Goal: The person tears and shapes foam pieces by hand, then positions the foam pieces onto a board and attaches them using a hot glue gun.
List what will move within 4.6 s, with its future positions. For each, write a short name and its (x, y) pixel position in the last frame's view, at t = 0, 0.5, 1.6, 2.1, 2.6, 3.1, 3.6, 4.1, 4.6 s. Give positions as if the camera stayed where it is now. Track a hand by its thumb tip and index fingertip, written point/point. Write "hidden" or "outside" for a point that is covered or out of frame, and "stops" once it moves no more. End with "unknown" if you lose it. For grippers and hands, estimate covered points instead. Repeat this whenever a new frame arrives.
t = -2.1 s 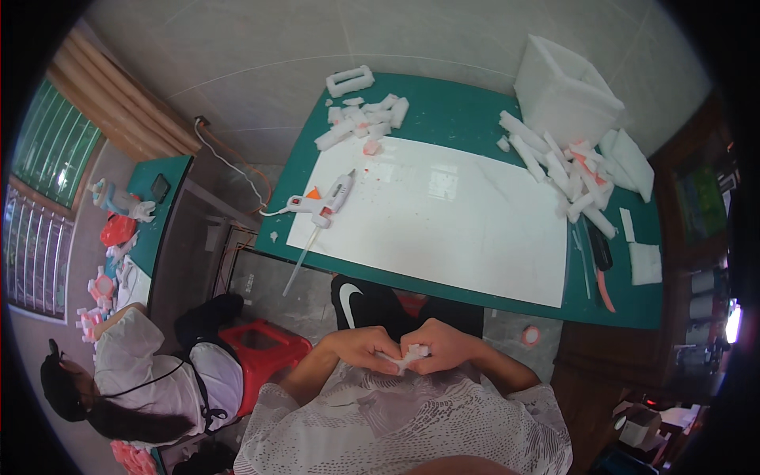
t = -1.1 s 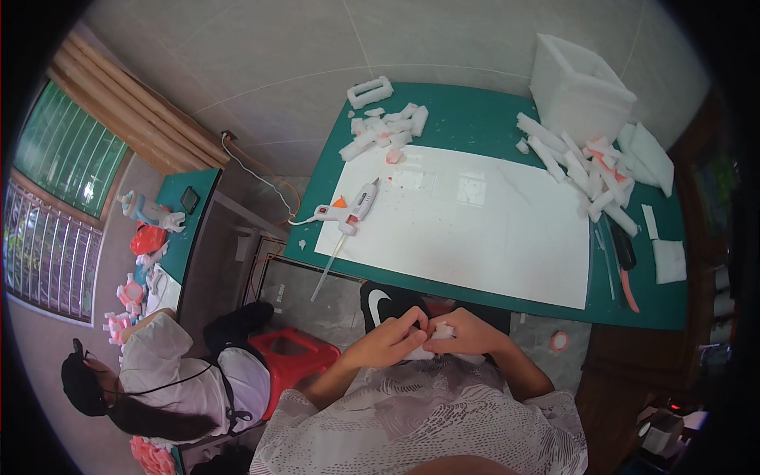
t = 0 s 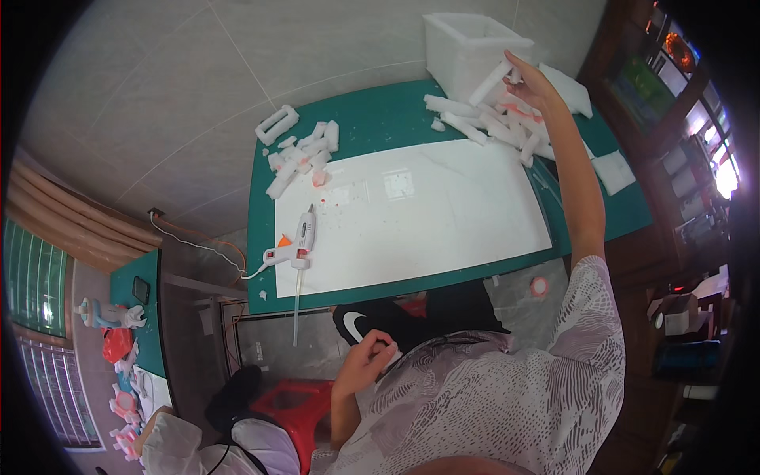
long white foam strip: (490, 82) (481, 73) (336, 77) (509, 84) hidden hidden hidden hidden hidden
short white foam strip: (391, 355) (390, 350) (386, 358) (406, 333) (400, 323) (419, 329) (434, 357) (471, 337) (487, 244)
small white foam scrap: hidden hidden hidden hidden hidden hidden hidden (431, 374) (405, 350)
left hand: (391, 350)/(390, 345) (393, 343)/(390, 340) (388, 353)/(385, 352) (410, 328)/(407, 327) (396, 320)/(395, 310) (412, 342)/(404, 319) (439, 372)/(443, 364) (436, 385)/(434, 378) (410, 354)/(419, 347)
right hand: (505, 51)/(501, 63) (499, 52)/(502, 61) (354, 58)/(364, 49) (527, 66)/(536, 60) (420, 337)/(402, 300) (432, 341)/(426, 325) (439, 365)/(440, 358) (457, 340)/(468, 344) (496, 210)/(469, 219)

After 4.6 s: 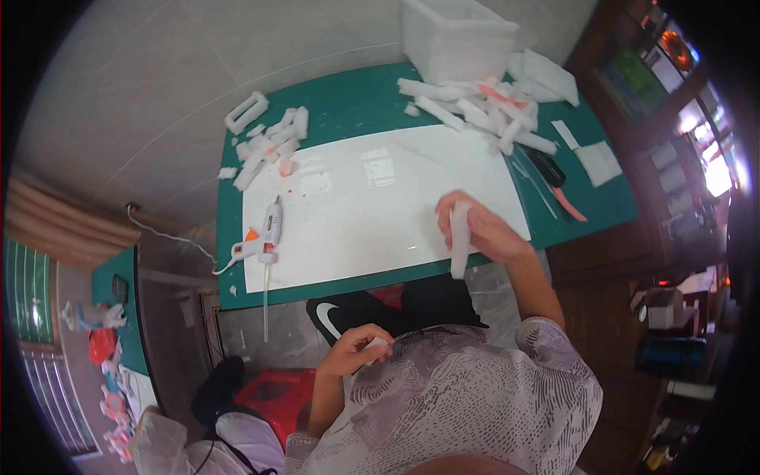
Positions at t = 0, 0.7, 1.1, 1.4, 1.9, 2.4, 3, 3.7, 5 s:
rectangular white foam frame: (246, 113) (246, 113) (246, 113) (246, 113) (248, 108) (304, 121) (412, 355) (397, 396) (384, 356)
short white foam strip: (460, 241) (514, 76) hidden hidden hidden hidden hidden hidden hidden
small white foam scrap: (376, 346) (319, 345) (270, 132) hidden hidden hidden hidden hidden hidden
left hand: (382, 350)/(390, 343) (321, 338)/(322, 328) (264, 142)/(272, 127) (261, 123)/(266, 101) (260, 114)/(255, 108) (294, 146)/(293, 131) (431, 355)/(403, 346) (347, 391)/(398, 345) (375, 337)/(379, 330)
right hand: (470, 205)/(442, 213) (514, 89)/(525, 78) (549, 221)/(554, 212) (565, 239)/(569, 233) (550, 231)/(552, 226) (478, 217)/(489, 183) (420, 351)/(416, 338) (422, 352)/(432, 341) (390, 357)/(381, 346)

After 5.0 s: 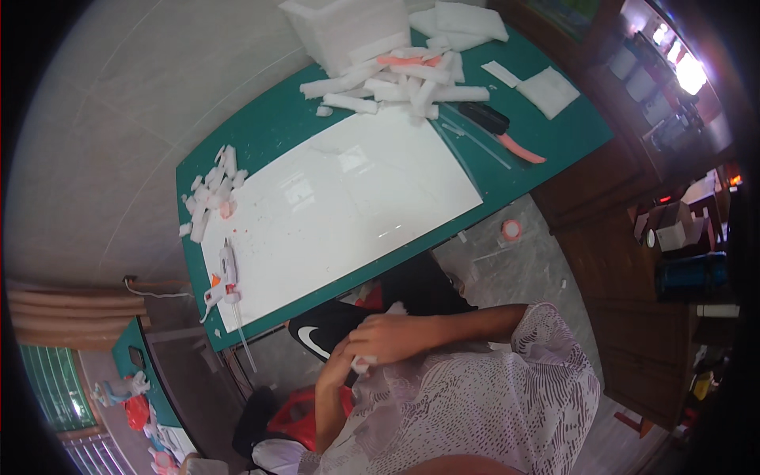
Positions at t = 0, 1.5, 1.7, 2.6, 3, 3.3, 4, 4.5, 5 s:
rectangular white foam frame: (366, 360) (334, 345) (339, 328) (353, 339) hidden hidden hidden hidden hidden
torn white foam piece: hidden hidden hidden hidden (447, 288) (390, 298) (347, 323) (336, 329) (232, 148)
thick white foam piece: hidden hidden hidden hidden (238, 363) (349, 331) (324, 362) (313, 377) (306, 390)
left hand: (357, 341)/(363, 333) (336, 341)/(341, 340) (324, 334)/(338, 322) (360, 339)/(352, 330) (251, 349)/(242, 350) (366, 329)/(354, 318) (344, 367)/(325, 353) (336, 379)/(312, 360) (326, 393)/(311, 382)
right hand: (365, 362)/(353, 353) (364, 67)/(360, 49) (369, 290)/(357, 267) (372, 346)/(368, 331) (422, 312)/(426, 300) (377, 290)/(374, 286) (322, 339)/(313, 332) (315, 347)/(305, 343) (219, 150)/(225, 137)

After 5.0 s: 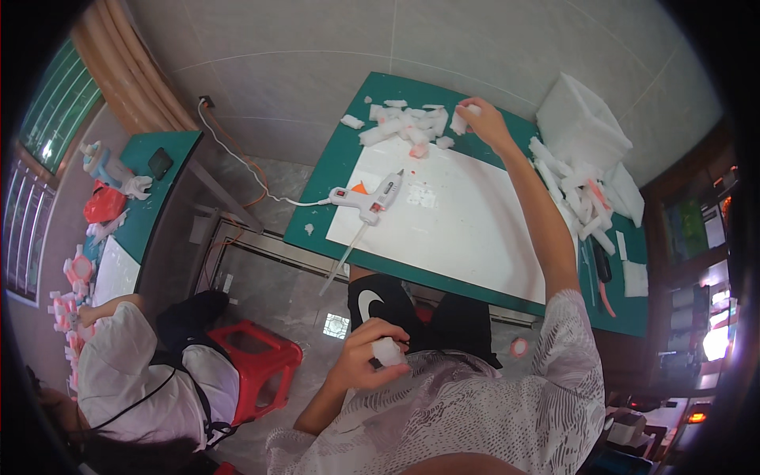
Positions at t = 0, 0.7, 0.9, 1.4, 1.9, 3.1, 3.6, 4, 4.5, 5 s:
torn white foam piece: (462, 119) (445, 121) hidden hidden hidden hidden hidden hidden hidden hidden
thick white foam piece: (387, 351) (393, 328) (412, 322) (498, 232) hidden hidden hidden hidden hidden hidden
left hand: (407, 366)/(403, 348) (407, 342)/(404, 329) (427, 339)/(423, 326) (511, 256)/(505, 231) (600, 191)/(607, 181) (465, 267)/(467, 239) unknown
right hand: (460, 111)/(464, 107) (460, 104)/(457, 94) (498, 156)/(494, 155) (520, 311)/(520, 320) (510, 331)/(512, 325) (541, 285)/(548, 264) (536, 287)/(544, 264) (537, 287)/(546, 267) (548, 288)/(552, 281) (571, 207)/(584, 181)

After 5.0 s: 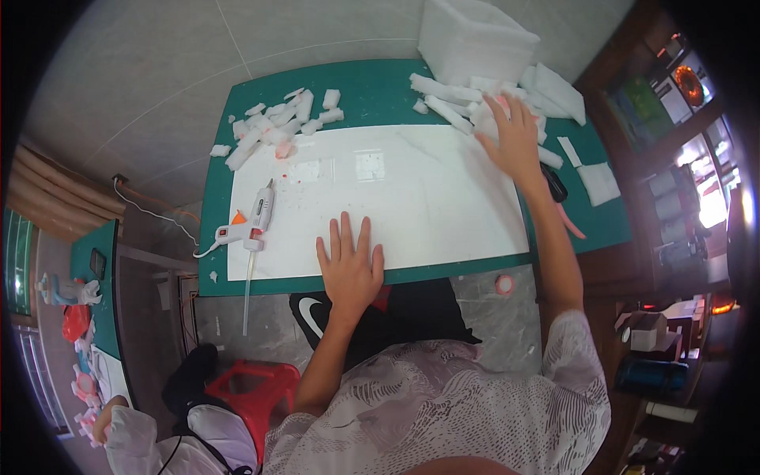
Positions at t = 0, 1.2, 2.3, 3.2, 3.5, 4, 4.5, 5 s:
white hot glue gun: (258, 220) (258, 220) (258, 220) (261, 220) (284, 198) (368, 198) stops
small pink and white foam chunk: (285, 150) (285, 150) (281, 124) (388, 162) stops
left hand: (377, 249)/(366, 220) (388, 253)/(373, 226) (381, 252)/(373, 226) (237, 248)/(243, 224) (267, 229)/(268, 202) (335, 222)/(350, 194) (339, 222)/(352, 194) (339, 217)/(357, 187)
right hand: (484, 136)/(488, 102) (417, 99)/(410, 66) (282, 131)/(278, 118) (391, 169)/(388, 151) (406, 154)/(401, 141) (415, 142)/(411, 137) (403, 165)/(400, 157) (398, 165)/(399, 151)

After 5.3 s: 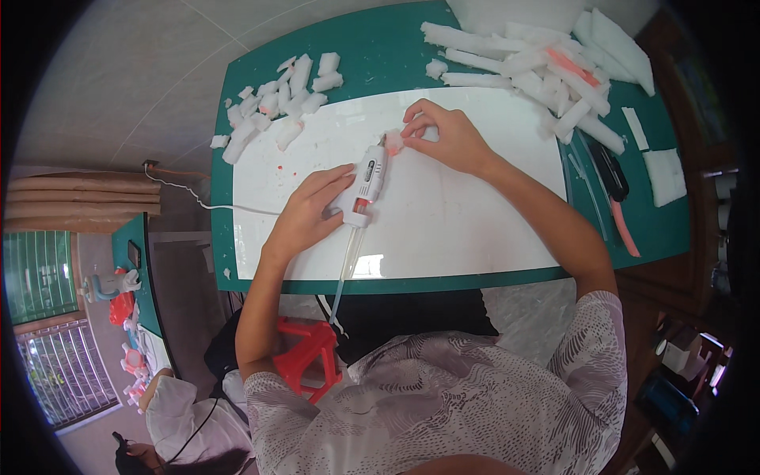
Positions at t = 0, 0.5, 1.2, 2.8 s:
left hand: (338, 214)/(352, 178) (331, 220)/(346, 188) (293, 225)/(294, 200) (349, 281)/(356, 274)
right hand: (410, 140)/(411, 123) (409, 140)/(409, 127) (423, 116)/(423, 111) unknown

